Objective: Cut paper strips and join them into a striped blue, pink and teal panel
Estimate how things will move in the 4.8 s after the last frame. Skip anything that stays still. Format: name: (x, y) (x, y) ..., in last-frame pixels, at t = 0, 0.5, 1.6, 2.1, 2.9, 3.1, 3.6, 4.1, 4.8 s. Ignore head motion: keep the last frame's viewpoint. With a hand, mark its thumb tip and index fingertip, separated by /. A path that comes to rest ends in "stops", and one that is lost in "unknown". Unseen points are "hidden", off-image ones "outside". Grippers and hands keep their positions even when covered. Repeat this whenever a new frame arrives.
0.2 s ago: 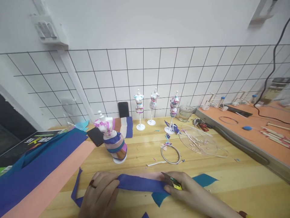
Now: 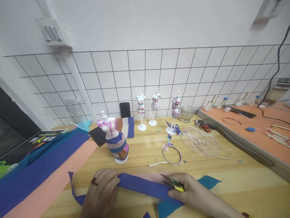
yellow and black thread snips: (176, 185) (183, 172) (188, 161) (185, 172) (173, 172) stops
wide blue paper strip: (134, 183) (133, 181) (139, 188) (146, 207) (128, 185) (127, 184) (126, 184) (128, 184) (128, 184)
left hand: (114, 181)/(120, 181) (129, 196)/(127, 178) (130, 199)/(128, 197) outside/(122, 217) (112, 186)/(101, 193) (110, 184)/(101, 190) (105, 182)/(95, 187) (99, 186)/(101, 179) (101, 183)/(103, 178)
right hand: (169, 194)/(169, 197) (173, 177)/(176, 180) (177, 162)/(178, 165) (179, 180)/(186, 185) (169, 175)/(169, 178) (169, 174)/(170, 178) (168, 175)/(171, 179) (168, 175)/(168, 175) (170, 175)/(171, 178)

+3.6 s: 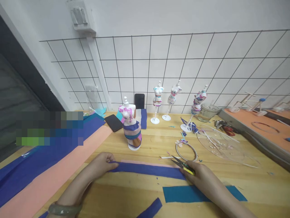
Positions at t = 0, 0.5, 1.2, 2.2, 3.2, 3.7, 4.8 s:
yellow and black thread snips: (186, 168) (187, 168) (186, 168) (206, 164) (207, 163) (177, 188) (175, 189)
wide blue paper strip: (138, 168) (140, 169) (140, 169) (148, 177) (151, 176) (147, 176) (149, 175)
left hand: (120, 163)/(110, 165) (114, 165)/(116, 159) (116, 163)/(117, 159) (131, 170)/(131, 169) (139, 173)/(139, 172) (139, 173)/(138, 173) (139, 170)/(140, 175)
right hand: (181, 169)/(183, 173) (180, 169)/(180, 169) (183, 170)/(183, 173) (203, 167)/(210, 172) (195, 159)/(195, 169) (187, 197)/(165, 184) (186, 198)/(165, 185)

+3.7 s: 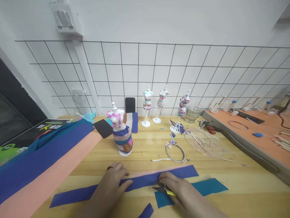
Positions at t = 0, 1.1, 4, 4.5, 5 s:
wide blue paper strip: (138, 182) (140, 181) (160, 182) (160, 182) (176, 175)
left hand: (131, 179)/(130, 180) (130, 177)/(131, 182) (151, 189)/(148, 193) (150, 190)/(147, 194) (132, 176)/(134, 172)

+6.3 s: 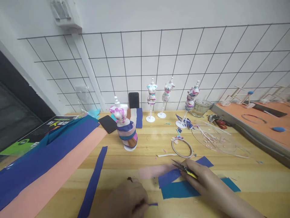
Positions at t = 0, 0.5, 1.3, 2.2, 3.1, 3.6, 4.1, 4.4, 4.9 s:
yellow and black thread snips: (188, 171) (188, 172) (202, 159) (207, 161) (208, 158) (207, 159) (207, 161) (214, 151) (210, 154)
wide blue paper strip: (176, 174) (173, 172) (175, 177) (168, 176) (172, 174) (172, 175) (172, 175) (173, 174) (175, 175)
narrow blue paper strip: (152, 205) (59, 181) (77, 161) stops
left hand: (141, 200)/(142, 209) (97, 146)/(94, 141) (148, 181)/(147, 193) (140, 178)/(136, 165) (141, 177)/(137, 164) (141, 177)/(138, 163) (139, 178)/(136, 163) (141, 177)/(141, 170) (142, 173)/(141, 170)
right hand: (182, 172)/(176, 172) (181, 172)/(176, 171) (193, 161)/(191, 163) (203, 171)/(201, 168) (209, 171)/(204, 165) (205, 171)/(205, 167) (205, 173)/(205, 168) (206, 154)/(209, 156) (208, 157)/(208, 157)

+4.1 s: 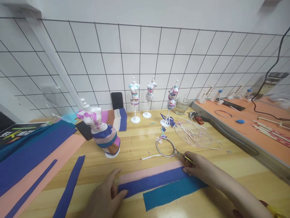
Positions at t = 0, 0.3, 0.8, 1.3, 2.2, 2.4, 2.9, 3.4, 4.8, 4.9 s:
yellow and black thread snips: (187, 159) (194, 149) (191, 152) (194, 162) stops
wide blue paper strip: (154, 181) (154, 181) (155, 180) (152, 182) (131, 178) (132, 178) (130, 180) stops
teal paper strip: (174, 191) (174, 191) (174, 191) (174, 191) (174, 191) (170, 195) (167, 207) (173, 204) (172, 210) (172, 210)
pink paper strip: (150, 171) (150, 171) (150, 171) (147, 173) (126, 171) (125, 174) stops
left hand: (121, 189)/(119, 171) (123, 188)/(124, 178) (123, 183)/(124, 179) (125, 183)/(124, 187) (100, 173)/(100, 165) (105, 172)/(104, 167) (127, 200)/(128, 189) (132, 213)/outside (131, 215)/outside (131, 214)/outside
right hand: (187, 170)/(187, 166) (187, 152)/(189, 153) (189, 154)/(189, 154) (179, 169)/(178, 171) (174, 178)/(174, 177) (180, 192)/(174, 190) (176, 203)/(163, 197) (180, 180)/(176, 184) (176, 183)/(165, 178) (175, 182)/(165, 179)

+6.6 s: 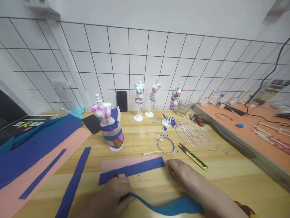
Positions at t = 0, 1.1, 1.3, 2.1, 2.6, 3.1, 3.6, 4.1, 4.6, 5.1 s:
wide blue paper strip: (133, 170) (135, 171) (134, 178) stops
blue paper strip offcut: (74, 180) (74, 180) (74, 180) (74, 180) (74, 180) (74, 180) (74, 180) (54, 198) (60, 177) (59, 191)
teal paper strip: (167, 209) (149, 182) (151, 184) (151, 199) (136, 194) (139, 191) (135, 181) (139, 175) stops
left hand: (134, 197)/(138, 207) (124, 180)/(115, 192) (124, 181)/(120, 194) (124, 184)/(123, 196) (123, 180)/(122, 192) (125, 180)/(116, 193) (118, 180)/(112, 192) (88, 167)/(81, 175) (74, 152)/(78, 152) (62, 160)/(73, 151)
right hand: (173, 171)/(171, 177) (161, 171)/(164, 179) (168, 157)/(164, 161) (176, 149)/(175, 151) outside/(145, 187) outside/(145, 217) (154, 187)/(156, 196) (154, 181)/(151, 187) (153, 183)/(153, 190) (153, 182)/(153, 189)

